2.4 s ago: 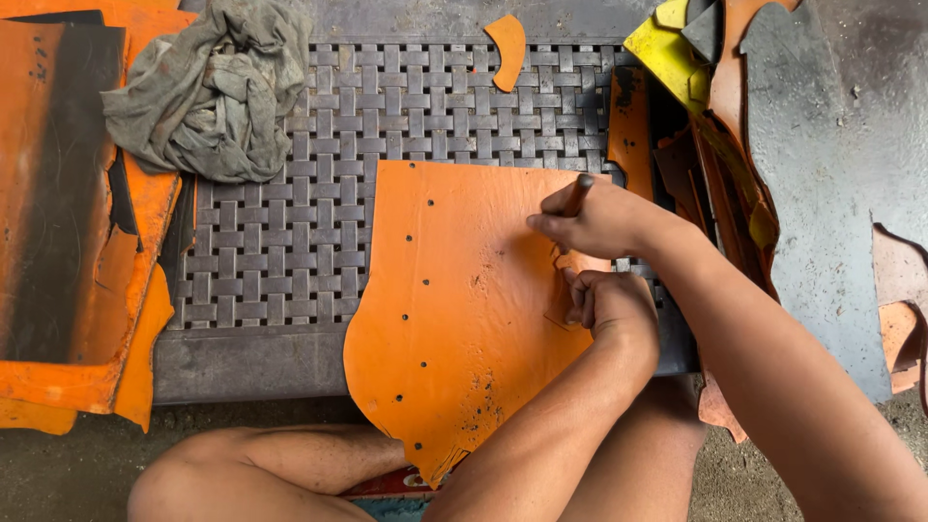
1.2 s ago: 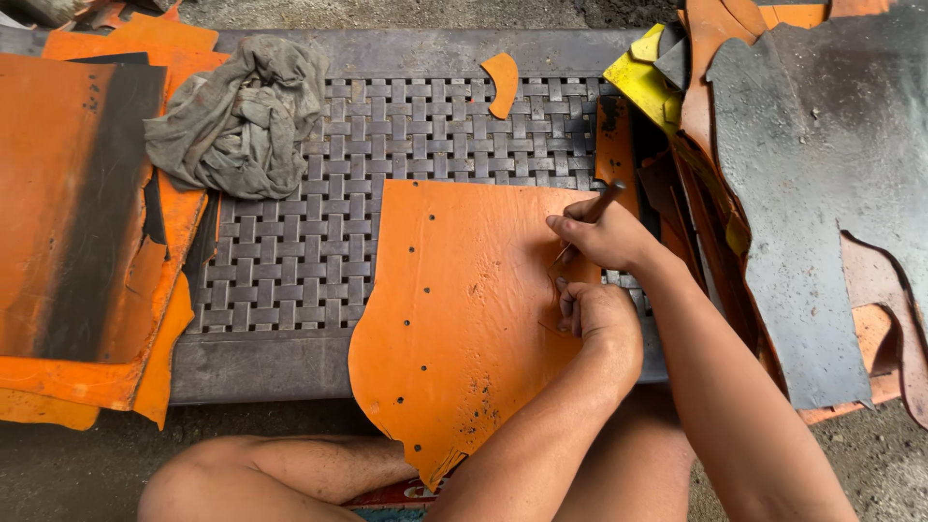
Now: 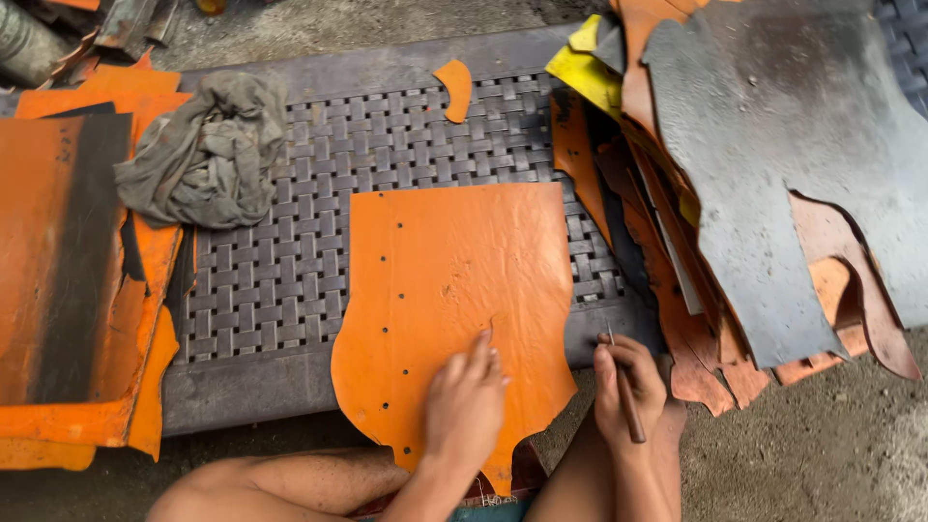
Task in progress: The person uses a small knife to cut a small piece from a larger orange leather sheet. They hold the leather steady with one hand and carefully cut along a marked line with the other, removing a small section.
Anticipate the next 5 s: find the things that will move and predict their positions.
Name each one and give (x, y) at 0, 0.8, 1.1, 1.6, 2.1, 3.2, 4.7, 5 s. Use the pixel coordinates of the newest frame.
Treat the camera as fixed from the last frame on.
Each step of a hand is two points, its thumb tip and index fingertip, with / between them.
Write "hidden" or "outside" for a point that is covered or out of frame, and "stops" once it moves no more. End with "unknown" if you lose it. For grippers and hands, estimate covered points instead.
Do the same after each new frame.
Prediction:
wooden-handled awl knife: (625, 389) (610, 416) (576, 423) (583, 448) outside (400, 384) stops
small curved leather template: (486, 336) (495, 338) (506, 308) (425, 384) (338, 361) (358, 348) (351, 337) (356, 332)
orange leather sheet with punched holes: (457, 316) (461, 297) (470, 268) stops
left hand: (494, 387)/(489, 370) (497, 370)/(489, 343) (509, 336)/(487, 301) (418, 402)/(407, 380) (324, 366)/(324, 356) (355, 365)/(349, 346) (359, 363)/(357, 328) (359, 358)/(361, 324)
right hand: (602, 349)/(606, 347) (587, 380)/(588, 376) (556, 390)/(564, 382) (563, 414)/(568, 403) (660, 499)/(655, 494) (364, 387)/(368, 347) (361, 379)/(371, 344) (361, 378)/(365, 346)

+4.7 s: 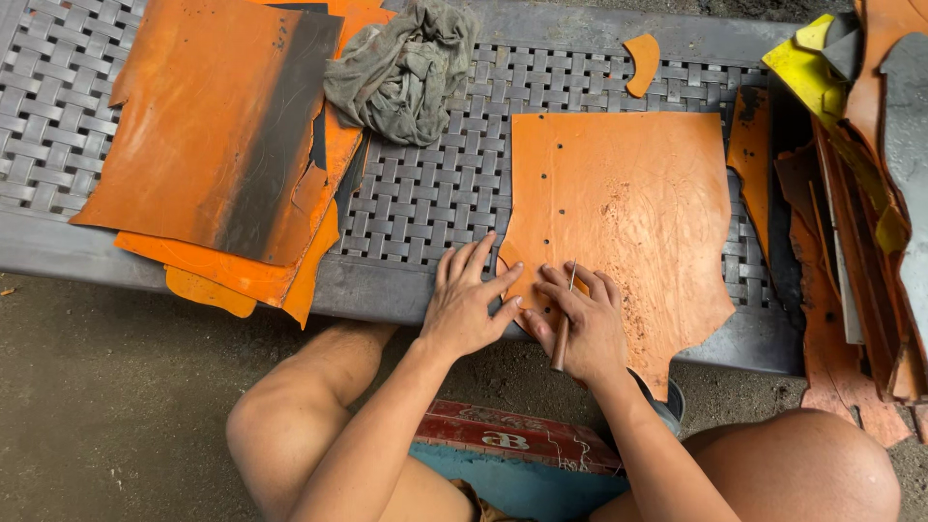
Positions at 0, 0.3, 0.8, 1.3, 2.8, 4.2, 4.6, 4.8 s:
wooden-handled awl knife: (564, 322) (559, 323) (558, 318) (559, 321) (557, 328) (580, 286) (604, 354) (585, 341)
left hand: (518, 303)/(519, 271) (518, 298)/(524, 268) (514, 294)/(511, 264) (500, 286)/(511, 265) (500, 290)/(511, 262) (504, 289)/(512, 266) (513, 282)/(510, 284) (522, 289)/(515, 282)
right hand: (528, 316)/(541, 286) (525, 315)/(532, 287) (527, 311)/(532, 283) (527, 311)/(533, 285) (534, 319)/(536, 299) (555, 258)/(554, 281) (578, 313)/(549, 327) (562, 308)/(545, 323)

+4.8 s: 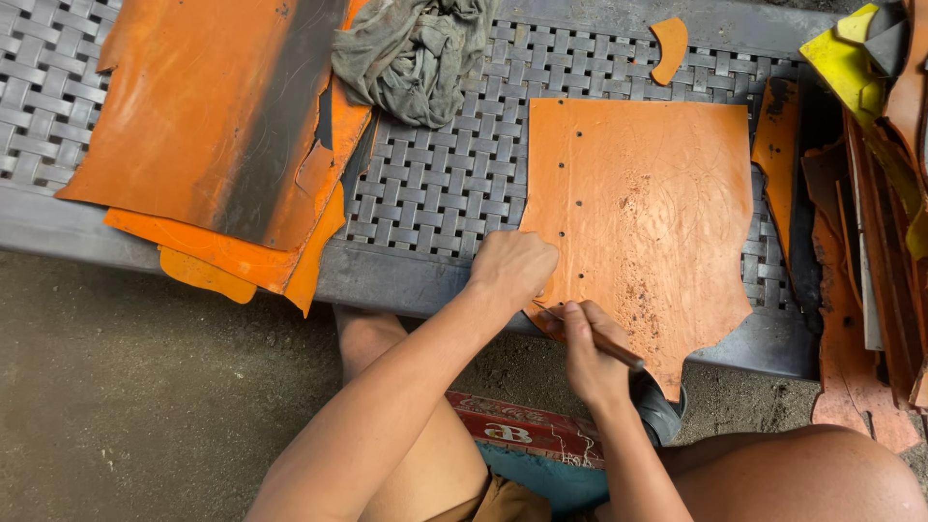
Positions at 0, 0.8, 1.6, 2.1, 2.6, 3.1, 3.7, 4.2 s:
wooden-handled awl knife: (594, 336) (577, 338) (573, 340) (673, 246) (515, 221) (509, 222) (516, 174) (516, 165)
left hand: (530, 280)/(523, 273) (529, 274)/(525, 273) (531, 278)/(525, 278) (556, 274)/(556, 278) (553, 278)/(550, 275) (551, 278)/(548, 266) (541, 272)/(536, 241) (541, 274)/(534, 242)
right hand: (573, 303)/(553, 317) (547, 302)/(539, 323) (541, 304)/(540, 322) (613, 207)/(613, 224) (483, 249)/(509, 259) (480, 251)/(502, 261) (479, 194)/(500, 213) (488, 186)/(508, 204)

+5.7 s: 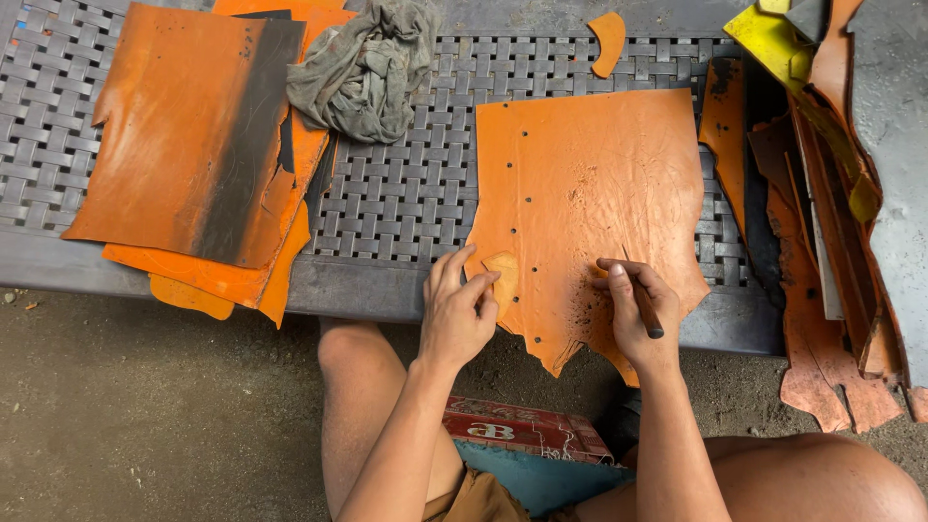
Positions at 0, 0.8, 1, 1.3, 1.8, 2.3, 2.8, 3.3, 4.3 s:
wooden-handled awl knife: (641, 297) (587, 305) (587, 308) (590, 312) (582, 302) (578, 301) (578, 301) (577, 301) (625, 221)
small curved leather template: (502, 280) (552, 267) (546, 268) (540, 272) (549, 275) (549, 271) stops
left hand: (490, 296)/(497, 278) (539, 295)/(540, 269) (526, 288)/(528, 259) (532, 298)/(527, 259) (533, 297)/(535, 256) (539, 295)/(534, 254) (540, 295)/(533, 253) (537, 295)/(532, 254) (538, 289)/(547, 259)
right hand: (614, 266)/(604, 266) (553, 313)/(564, 280) (557, 314)/(559, 284) (553, 313)/(562, 288) (539, 316)/(558, 278) (538, 313)/(557, 278) (537, 313)/(554, 279) (536, 312)/(553, 280) (601, 202)/(581, 224)

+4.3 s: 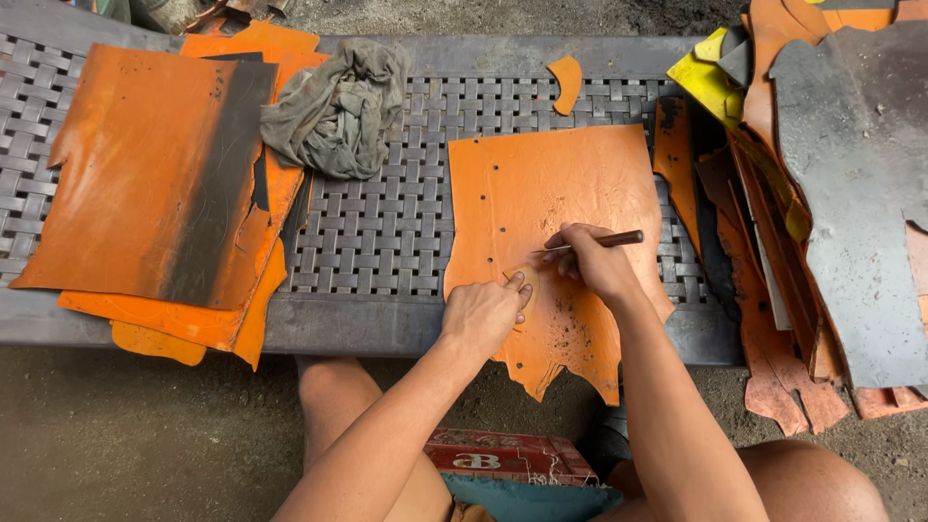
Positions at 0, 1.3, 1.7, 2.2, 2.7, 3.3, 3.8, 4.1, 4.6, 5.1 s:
wooden-handled awl knife: (594, 242) (574, 367) (526, 392) (580, 384) (533, 221) (517, 246) (510, 216) (540, 208) (540, 207) (669, 250)
left hand: (515, 310)/(523, 280) (520, 311)/(515, 299) (524, 306)/(526, 297) (534, 291)/(530, 300) (558, 300)/(550, 291) (558, 298)/(552, 288) (557, 299)/(551, 289) (554, 301)/(550, 289) (549, 300)/(547, 288) (549, 318)/(546, 310)
right hand: (571, 225)/(554, 247) (546, 342)/(541, 344) (513, 361)/(516, 341) (570, 348)/(565, 334) (495, 225)/(505, 238) (493, 261)/(514, 273) (479, 232)/(503, 243) (510, 209)/(526, 232) (511, 208)/(526, 230) (644, 226)/(634, 237)

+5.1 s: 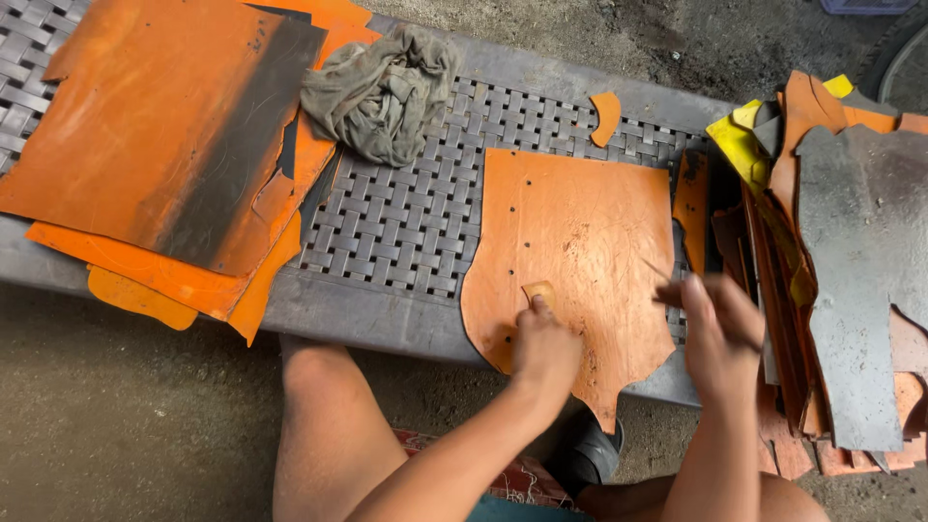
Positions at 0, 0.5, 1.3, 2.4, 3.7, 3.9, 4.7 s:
wooden-handled awl knife: (705, 304) (694, 378) (674, 372) (605, 353) (599, 357) stops
small curved leather template: (539, 297) (521, 336) (550, 349) (582, 315) stops
left hand: (556, 344)/(552, 336) (505, 363)/(497, 339) (520, 336)/(531, 322) (576, 336)/(571, 300) (562, 327)/(570, 299) stops
right hand: (686, 277)/(671, 285) (676, 348)/(666, 345) (653, 345)/(645, 345) (575, 357)/(586, 329) stops

